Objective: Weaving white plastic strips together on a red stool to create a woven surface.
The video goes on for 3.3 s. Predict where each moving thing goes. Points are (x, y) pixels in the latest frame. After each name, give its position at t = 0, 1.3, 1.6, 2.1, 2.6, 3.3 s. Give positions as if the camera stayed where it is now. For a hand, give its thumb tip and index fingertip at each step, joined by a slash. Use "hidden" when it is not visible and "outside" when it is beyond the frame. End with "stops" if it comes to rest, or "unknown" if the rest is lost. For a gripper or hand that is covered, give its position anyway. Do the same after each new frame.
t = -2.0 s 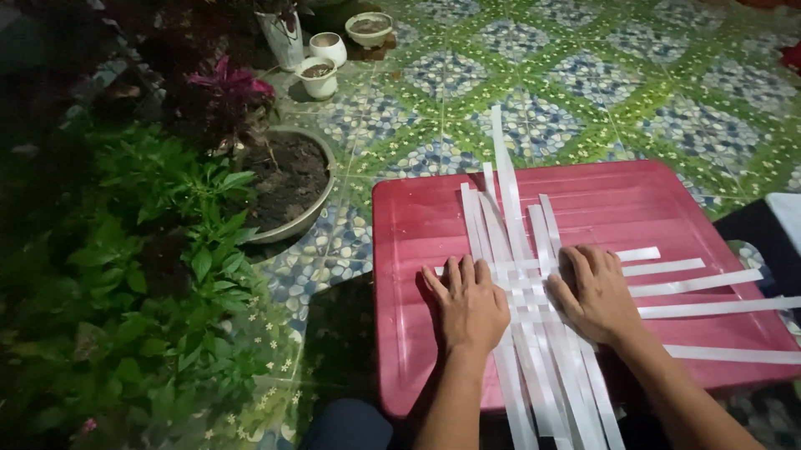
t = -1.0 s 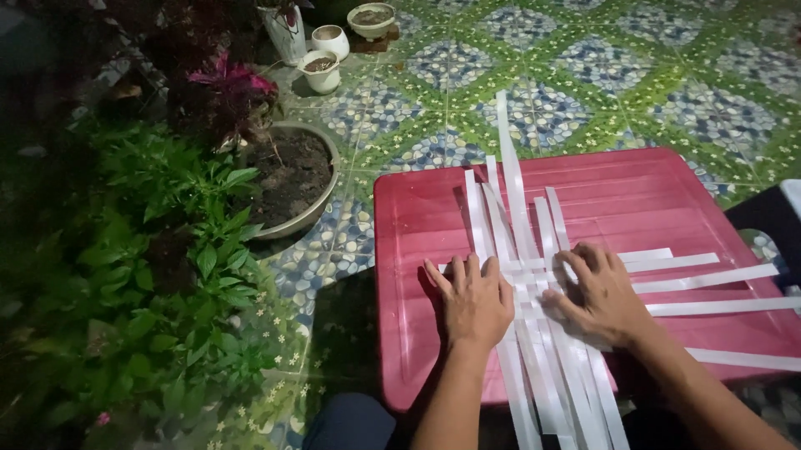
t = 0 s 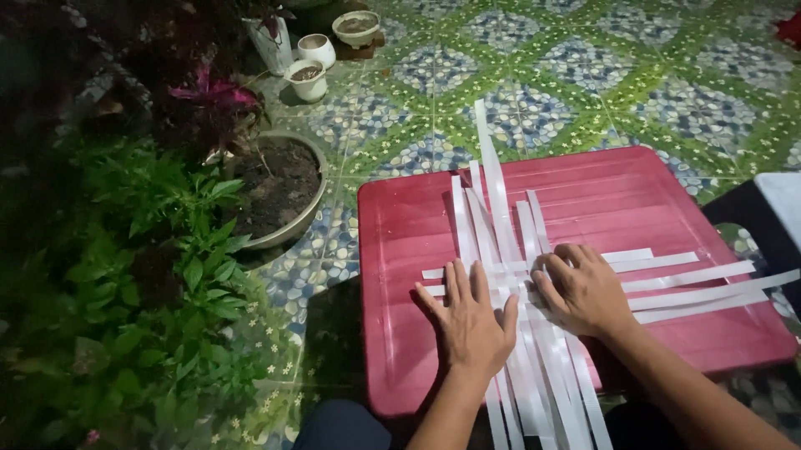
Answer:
left hand: (515, 294)/(479, 261) (489, 285)/(480, 261) (484, 291)/(478, 259) stops
right hand: (534, 281)/(541, 269) (530, 289)/(540, 268) (536, 289)/(542, 261) (555, 365)/(556, 320) (560, 389)/(560, 349) (564, 377)/(569, 343)

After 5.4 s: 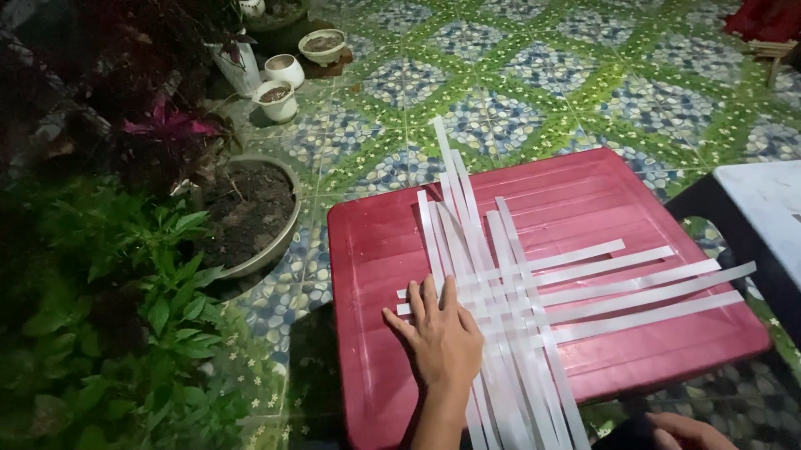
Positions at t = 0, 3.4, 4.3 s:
loose white plastic strip: hidden (710, 357) (545, 299)

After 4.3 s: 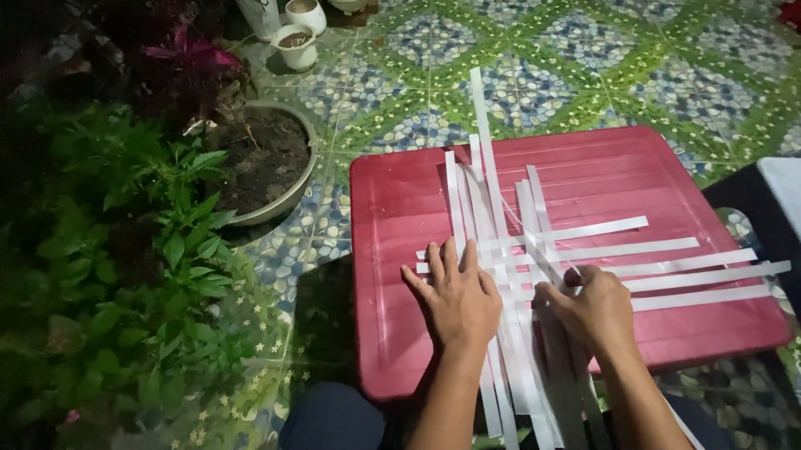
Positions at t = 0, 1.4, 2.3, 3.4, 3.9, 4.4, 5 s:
loose white plastic strip: (569, 273) (564, 269) (565, 281) (565, 365) (555, 369) (545, 374) (543, 376)
left hand: (480, 273)/(472, 244) (478, 275)/(471, 246) (485, 273)/(472, 240) (484, 291)/(472, 240) (478, 271)/(472, 242) (477, 300)/(473, 241) (483, 291)/(474, 240)
right hand: (540, 288)/(570, 286) (535, 281)/(556, 278) (584, 259)/(589, 262) (583, 442)/(587, 438) unknown

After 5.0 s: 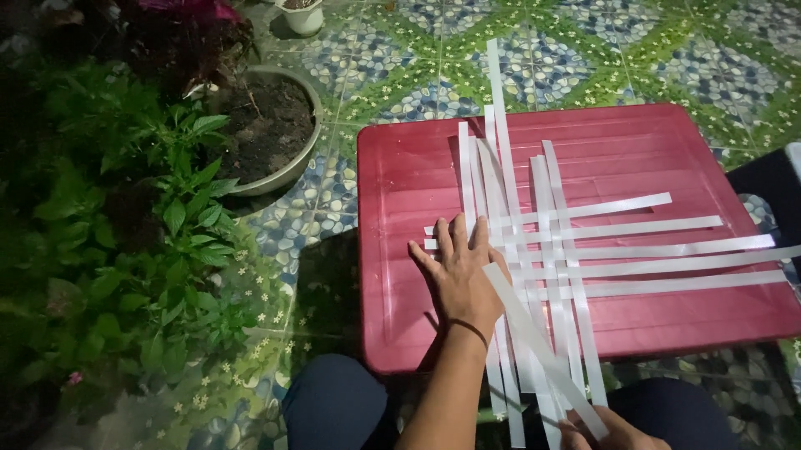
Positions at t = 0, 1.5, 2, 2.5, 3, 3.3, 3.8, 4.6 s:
loose white plastic strip: (546, 356) (523, 294) (502, 334) (512, 349) (530, 337) (554, 297) (574, 222) (560, 174)
white plastic strip: (552, 275) (552, 275) (552, 275) (552, 275) (552, 275) (552, 275) (552, 275) (545, 231)
left hand: (489, 269)/(483, 217) (492, 259)/(480, 213) (494, 252)/(484, 218) (492, 251)/(483, 219) (494, 251)/(483, 219) (493, 252)/(483, 217) (494, 250)/(482, 216) (484, 252)/(480, 223)
right hand: (564, 420)/(561, 423) (545, 342)/(561, 328) (550, 372)/(558, 379) (554, 396)/(564, 397) (562, 384)/(579, 387) (578, 346)/(586, 343) (558, 245)/(559, 246) (543, 208)/(556, 206)

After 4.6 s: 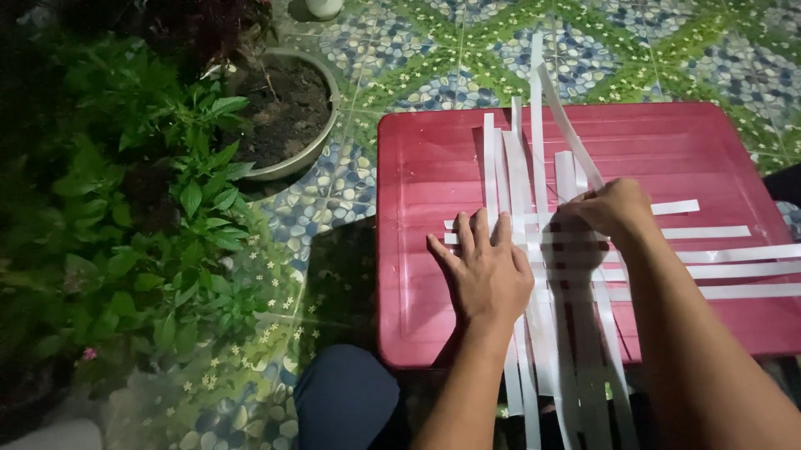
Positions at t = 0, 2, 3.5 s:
loose white plastic strip: (591, 172) (786, 194) (598, 212)
white plastic strip: (571, 231) outside (673, 276)
right hand: (570, 207)/(584, 206) (786, 227)/(750, 270) (625, 258)/(626, 268)

